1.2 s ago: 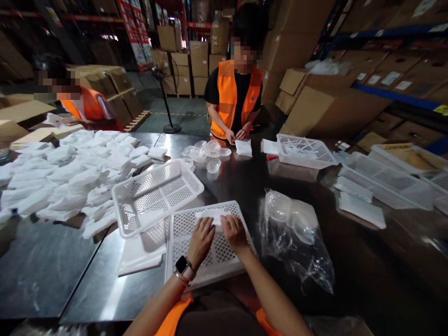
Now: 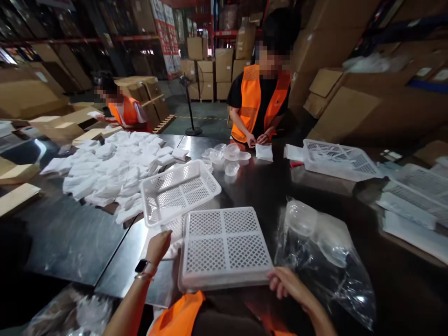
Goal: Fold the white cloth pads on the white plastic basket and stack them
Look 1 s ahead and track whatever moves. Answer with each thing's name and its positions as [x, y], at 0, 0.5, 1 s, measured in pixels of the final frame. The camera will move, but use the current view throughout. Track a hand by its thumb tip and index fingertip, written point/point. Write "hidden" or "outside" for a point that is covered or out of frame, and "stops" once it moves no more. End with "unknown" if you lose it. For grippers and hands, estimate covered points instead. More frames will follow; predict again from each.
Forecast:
white cloth pouch: hidden [168, 244] [177, 235]
clear plastic bag of cup pads: [323, 257] [320, 252] [315, 247]
left hand: [170, 234]/[172, 234] [162, 239]/[167, 239] [176, 234]/[183, 221]
right hand: [271, 264]/[266, 276] [305, 247]/[305, 235] [316, 241]/[321, 236]

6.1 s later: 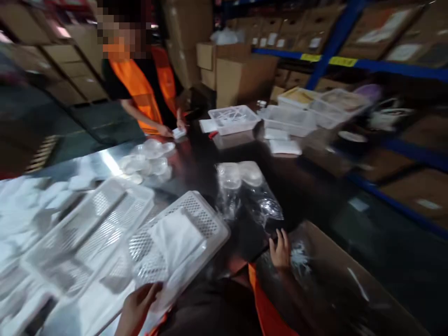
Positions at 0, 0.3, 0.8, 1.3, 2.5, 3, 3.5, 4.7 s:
white cloth pouch: [176, 243] [181, 240] [177, 238] [175, 245] [176, 236] [173, 233] [176, 235] [97, 256]
left hand: [151, 282]/[159, 285] [162, 261]/[176, 243] [167, 257]/[178, 248] [150, 243]/[153, 247] [168, 263]/[176, 248] [147, 248]/[158, 255] [152, 246]/[158, 256] [63, 272]/[89, 246]
right hand: [259, 233]/[259, 221] [206, 243]/[195, 238] [195, 240]/[184, 247] [182, 211]/[187, 225] unknown

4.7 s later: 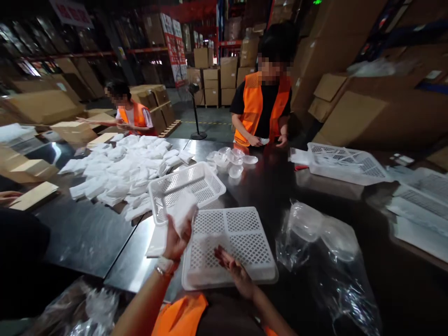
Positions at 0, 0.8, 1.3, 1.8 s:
white cloth pouch: hidden hidden [177, 235] [227, 239]
clear plastic bag of cup pads: [326, 257] [326, 257] [320, 249] [315, 242]
right hand: [233, 257]/[214, 247] [307, 261]/[304, 253] unknown

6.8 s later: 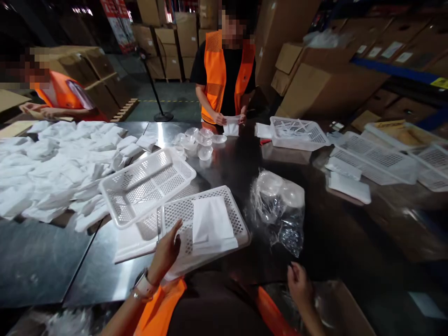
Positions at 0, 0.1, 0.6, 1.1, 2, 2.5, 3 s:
white cloth pouch: [212, 224] [213, 224] [212, 222] [211, 211] [209, 209] [209, 210] hidden
left hand: [180, 234]/[184, 220] [190, 233]/[201, 221] [199, 232]/[213, 231] unknown
right hand: [288, 262]/[285, 262] [249, 240]/[243, 238] [232, 229]/[218, 227] [227, 211]/[226, 219] [217, 207]/[211, 202] [218, 208]/[215, 196] [266, 208]/[267, 197]

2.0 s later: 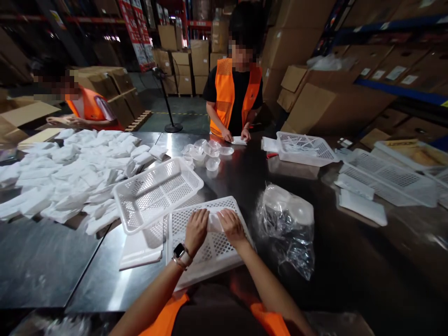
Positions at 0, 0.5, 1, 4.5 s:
clear plastic bag of cup pads: [286, 226] [286, 226] [289, 225] [287, 247]
left hand: [204, 220]/[209, 213] [207, 220]/[210, 211] [145, 190]/[155, 185] [205, 250]/[215, 245]
right hand: [222, 219]/[217, 213] [223, 219]/[221, 207] [272, 223]/[273, 211] unknown

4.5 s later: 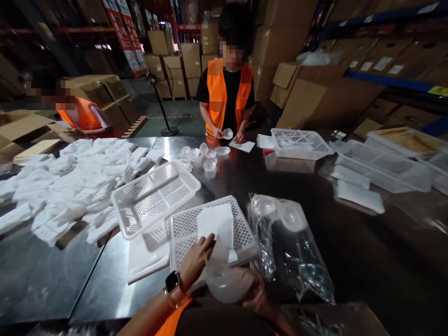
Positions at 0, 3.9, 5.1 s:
white cloth pouch: [216, 232] [219, 230] [219, 215]
left hand: [207, 251]/[216, 245] [193, 243]/[197, 232] [202, 214]/[203, 224]

